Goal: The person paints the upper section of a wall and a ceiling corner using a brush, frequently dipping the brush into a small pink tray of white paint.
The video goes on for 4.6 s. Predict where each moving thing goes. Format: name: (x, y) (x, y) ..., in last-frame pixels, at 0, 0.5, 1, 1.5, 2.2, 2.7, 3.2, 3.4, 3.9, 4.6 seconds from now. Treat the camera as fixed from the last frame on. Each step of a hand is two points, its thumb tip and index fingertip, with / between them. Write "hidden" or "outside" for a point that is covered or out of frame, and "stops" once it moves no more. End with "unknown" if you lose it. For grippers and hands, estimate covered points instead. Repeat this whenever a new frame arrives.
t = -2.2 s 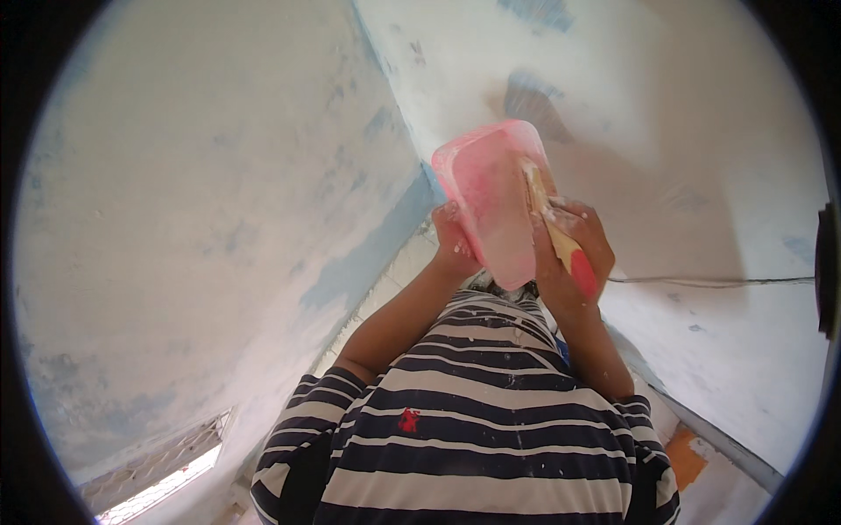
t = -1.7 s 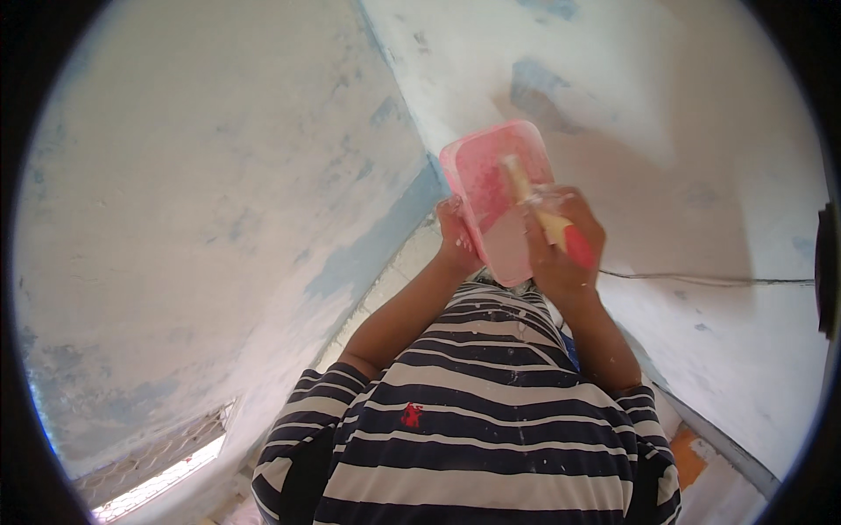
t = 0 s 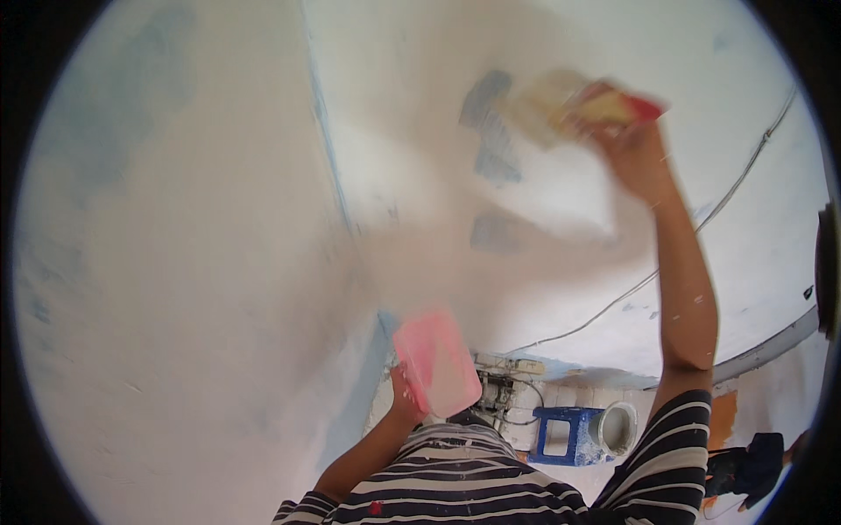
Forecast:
pink plastic paint tray: (436, 362) (435, 361) (433, 365) (440, 361) (425, 356) (431, 359) (424, 360) (420, 365) (428, 364) (472, 388)
wooden paintbrush with red tip: (586, 109) (514, 231) (723, 9) hidden hidden hidden (514, 37) hidden (509, 76) (544, 292)
left hand: (408, 356)/(436, 341) (408, 356)/(434, 342) (408, 357)/(433, 344) (413, 352)/(439, 340) (398, 349)/(424, 336) (402, 349)/(427, 334) (399, 354)/(424, 341) (396, 358)/(419, 345) (396, 362)/(418, 345) (440, 391)/(463, 369)
right hand: (583, 123)/(587, 109) (529, 243)/(514, 229) (717, 31)/(715, 15) unknown

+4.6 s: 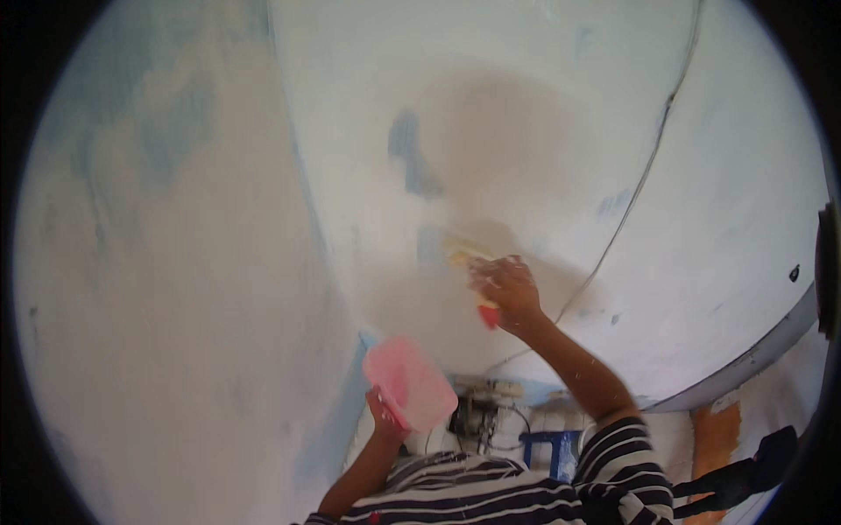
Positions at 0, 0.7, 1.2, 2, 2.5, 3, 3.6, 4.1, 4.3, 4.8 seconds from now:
pink plastic paint tray: (410, 385) (449, 399) (449, 435) (411, 446) (377, 437) (406, 406) (408, 393) (409, 388) (414, 387) (418, 397)
wooden paintbrush with red tip: (476, 274) (525, 418) (528, 459) (487, 480) (437, 482) (485, 432) (479, 405) (471, 390) (474, 397) (474, 398)
left hand: (375, 383)/(402, 364) (407, 412)/(438, 394) (406, 450)/(436, 424) (363, 472)/(393, 443) (345, 462)/(369, 433) (370, 425)/(393, 404) (378, 397)/(400, 380) (382, 393)/(403, 374) (387, 390)/(410, 375) (394, 390)/(415, 381)
right hand: (484, 290)/(476, 277) (521, 420)/(538, 412) (512, 470)/(528, 452) (473, 485)/(493, 474) (430, 487)/(447, 474) (497, 444)/(514, 429) (481, 410)/(495, 398) (473, 392)/(482, 382) (476, 397)/(485, 388) (479, 398)/(490, 387)

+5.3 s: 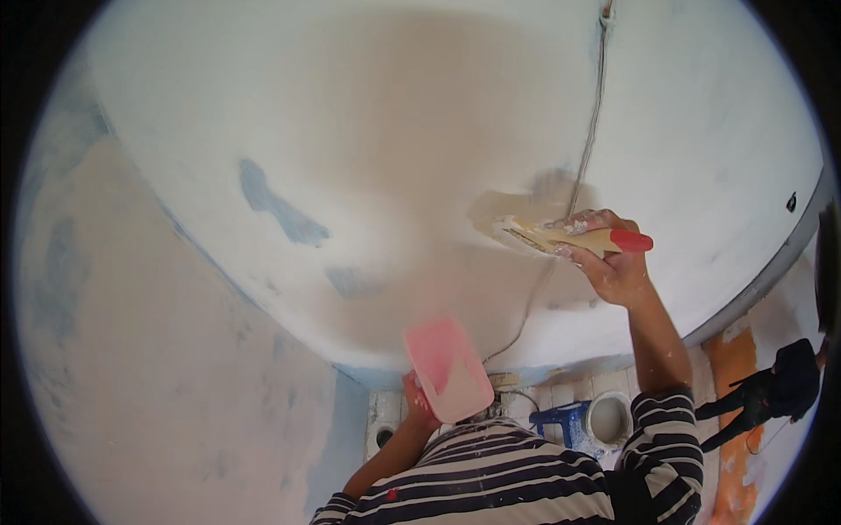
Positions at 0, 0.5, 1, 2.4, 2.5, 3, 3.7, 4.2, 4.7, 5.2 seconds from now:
pink plastic paint tray: (448, 370) (451, 365) (445, 367) (444, 354) (444, 357) (442, 362) (443, 351) (434, 363) (417, 388) (394, 406)
wooden paintbrush with red tip: (557, 238) (537, 179) (508, 115) hidden hidden outside outside (428, 226) outside (478, 394)
left hand: (422, 363)/(447, 351) (420, 365)/(444, 349) (413, 366)/(443, 348) (410, 354)/(440, 335) (410, 357)/(440, 336) (410, 363)/(439, 340) (404, 357)/(434, 333) (401, 369)/(431, 346) (384, 395)/(410, 371) (363, 401)/(389, 382)

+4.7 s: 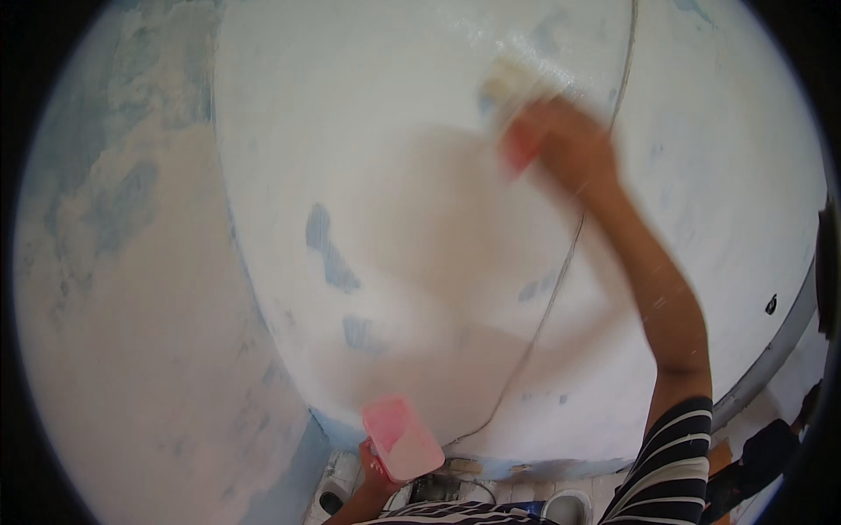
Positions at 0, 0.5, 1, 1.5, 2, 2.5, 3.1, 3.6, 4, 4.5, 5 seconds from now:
pink plastic paint tray: (402, 438) (379, 446) (327, 483) (333, 466) (407, 434) (431, 428) (402, 414) (384, 398) (385, 405) (378, 401) (379, 400)
wooden paintbrush with red tip: (514, 118) (460, 436) outside (339, 495) (438, 451) (454, 422) (451, 386) (479, 341) (612, 22) (515, 137) (453, 262)
left hand: (372, 437)/(400, 423) (354, 435)/(380, 426) (287, 476)/(308, 468) (300, 469)/(326, 461) (368, 429)/(399, 421) (388, 428)/(420, 413) (373, 412)/(401, 400) (356, 390)/(383, 384) (359, 393)/(389, 388) (353, 392)/(382, 386) (350, 392)/(379, 385)
right hand: (534, 138)/(525, 127) (453, 440)/(460, 430) outside (338, 499)/(339, 495) (432, 455)/(437, 449) (453, 421)/(453, 411) (465, 390)/(468, 381) (491, 348)/(499, 338) (609, 34)/(611, 25) (537, 137)/(533, 128) (466, 267)/(457, 253)

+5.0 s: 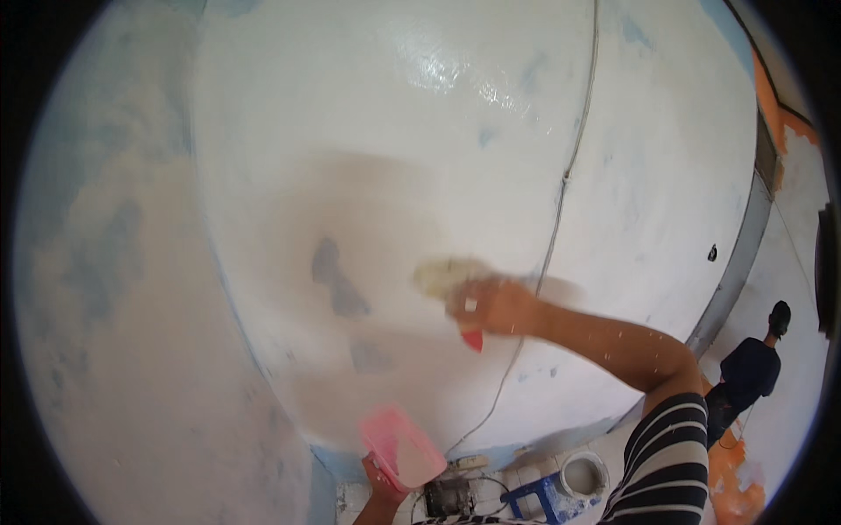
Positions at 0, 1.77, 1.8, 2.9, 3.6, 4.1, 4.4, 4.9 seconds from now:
pink plastic paint tray: (403, 449) (378, 487) (374, 488) (453, 475) (459, 469) (451, 475) (450, 477) (462, 477)
wooden paintbrush with red tip: (460, 297) (577, 76) (592, 56) (605, 120) (649, 82) (608, 129) (617, 72) (588, 120)
left hand: (372, 451)/(396, 434) (350, 486)/(372, 470) (347, 486)/(368, 470) (426, 479)/(441, 458) (431, 474)/(446, 456) (424, 482)/(441, 464) (425, 483)/(438, 463) (440, 482)/(452, 459)
right hand: (475, 299)/(460, 286) (580, 91)/(571, 78) (592, 72)/(585, 64) (609, 118)/(611, 113) (646, 71)/(651, 79) (607, 124)/(610, 121) (613, 70)/(613, 66) (586, 118)/(582, 118)

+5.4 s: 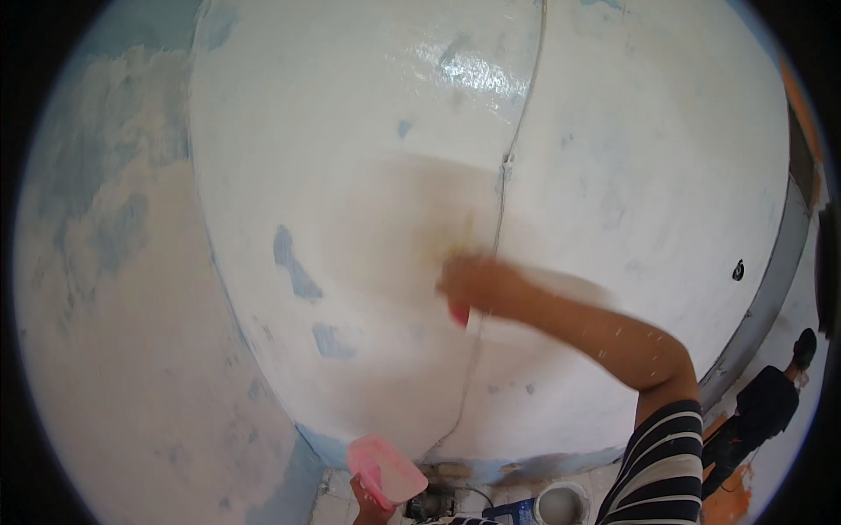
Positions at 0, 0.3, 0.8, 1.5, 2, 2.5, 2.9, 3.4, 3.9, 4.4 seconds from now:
pink plastic paint tray: (386, 472) (387, 481) (358, 495) (322, 517) (312, 520) (320, 524) (323, 512) (343, 490) (341, 483) (337, 475)
wooden paintbrush with red tip: (455, 273) (484, 183) (455, 324) outside outside outside (370, 499) (427, 463) (420, 385) (447, 385)
left hand: (358, 471)/(380, 454) (359, 479)/(380, 462) (328, 494)/(352, 480) (289, 509)/(318, 505) (283, 511)/(313, 505) (287, 512)/(318, 510) (296, 508)/(323, 502) (318, 486)/(341, 479) (314, 473)/(338, 470) (311, 462)/(337, 461)
right hand: (463, 296)/(461, 295) (502, 185)/(492, 179) (461, 341)/(453, 330) outside outside outside (389, 503)/(388, 495) (438, 470)/(437, 462) (440, 395)/(437, 382) (462, 404)/(456, 392)

